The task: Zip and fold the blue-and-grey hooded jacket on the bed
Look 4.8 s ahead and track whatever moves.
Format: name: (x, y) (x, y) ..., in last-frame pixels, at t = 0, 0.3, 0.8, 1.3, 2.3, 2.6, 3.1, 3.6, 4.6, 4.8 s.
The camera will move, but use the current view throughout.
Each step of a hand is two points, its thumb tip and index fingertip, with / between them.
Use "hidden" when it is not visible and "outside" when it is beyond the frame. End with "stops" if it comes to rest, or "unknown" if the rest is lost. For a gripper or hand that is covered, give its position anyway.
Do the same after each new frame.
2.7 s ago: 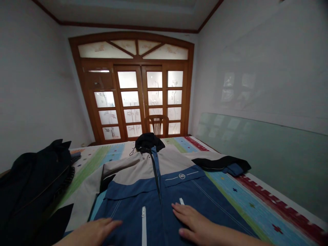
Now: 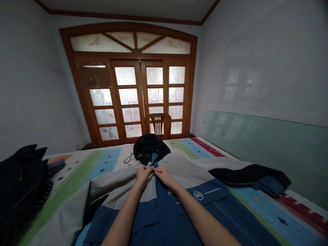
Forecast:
right hand: (155, 173)/(151, 174) (157, 172)/(151, 170) (157, 175)/(151, 172) (158, 170)/(152, 169) (164, 165)/(160, 160) (164, 168)/(157, 165) (160, 161)/(161, 154) (158, 166)/(153, 162) (160, 169)/(152, 168) (160, 168)/(152, 169)

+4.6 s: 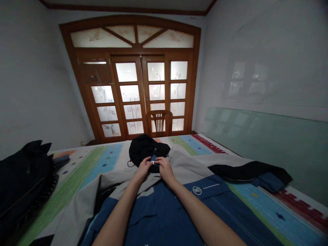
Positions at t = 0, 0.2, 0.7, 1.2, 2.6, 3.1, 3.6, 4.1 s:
left hand: (153, 162)/(152, 158) (153, 161)/(150, 156) (153, 162)/(152, 156) (153, 163)/(150, 163) (138, 165)/(140, 165) (139, 167)/(137, 161) (136, 162)/(133, 158) (126, 159)/(125, 159)
right hand: (160, 164)/(152, 164) (160, 164)/(152, 164) (160, 164)/(153, 165) (160, 165)/(153, 166) (145, 165)/(145, 157) (149, 163)/(148, 157) (146, 161)/(149, 157) (146, 161)/(148, 157)

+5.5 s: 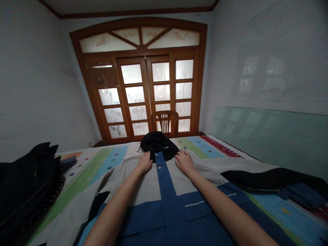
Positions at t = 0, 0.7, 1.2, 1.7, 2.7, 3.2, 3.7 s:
blue-and-grey hooded jacket: (167, 201) (168, 201) (170, 202) (170, 201) (170, 201) (168, 201) (175, 204)
left hand: (151, 161)/(150, 152) (143, 157)/(141, 153) (149, 157)/(147, 157) (136, 155)/(135, 157) unknown
right hand: (176, 158)/(174, 158) (172, 157)/(173, 158) (175, 155)/(176, 154) (181, 153)/(179, 151) (275, 188)/(265, 182) (316, 195)/(302, 180) outside

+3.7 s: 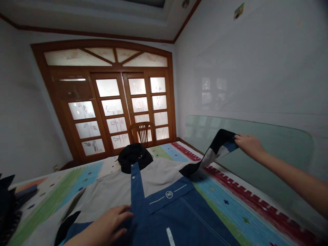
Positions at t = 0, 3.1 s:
left hand: (122, 231)/(134, 217) (64, 234)/(68, 224)
right hand: (238, 142)/(235, 146) (184, 182)/(177, 175)

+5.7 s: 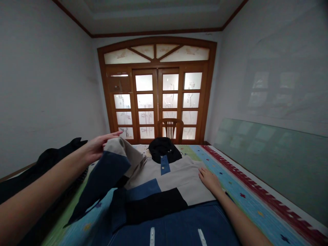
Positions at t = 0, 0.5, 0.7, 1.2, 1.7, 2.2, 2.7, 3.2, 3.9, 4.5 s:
blue-and-grey hooded jacket: (164, 195) (164, 194) (165, 195) (165, 198) (165, 197) (170, 200) (173, 197) (170, 196) (169, 197) (166, 191)
left hand: (117, 138)/(122, 133) (161, 184)/(167, 166) (132, 195)/(142, 176) (130, 192)/(134, 175) (139, 167)/(147, 163) (146, 166)/(150, 166) (132, 157)/(132, 157) (147, 178)/(144, 171) (135, 168)/(131, 161) (133, 162)/(135, 163)
right hand: (200, 173)/(199, 170) (202, 173)/(199, 174) (199, 177)/(196, 177) outside/(191, 242) (212, 222)/(204, 224) (248, 235)/(239, 223) (238, 197)/(233, 195) (230, 203)/(227, 192) (210, 197)/(204, 190) (198, 161)/(196, 163)

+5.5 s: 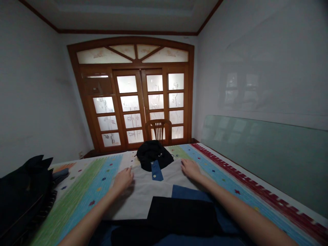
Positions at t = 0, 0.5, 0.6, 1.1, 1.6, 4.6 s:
left hand: (131, 173)/(132, 169) (134, 180)/(128, 174) (133, 181)/(129, 174) (133, 181)/(129, 175) (132, 181)/(129, 176) (137, 168)/(139, 171)
right hand: (181, 165)/(181, 161) (180, 172)/(180, 168) (178, 169)/(178, 167) (157, 160)/(159, 153) (160, 160)/(158, 160) (182, 172)/(178, 170)

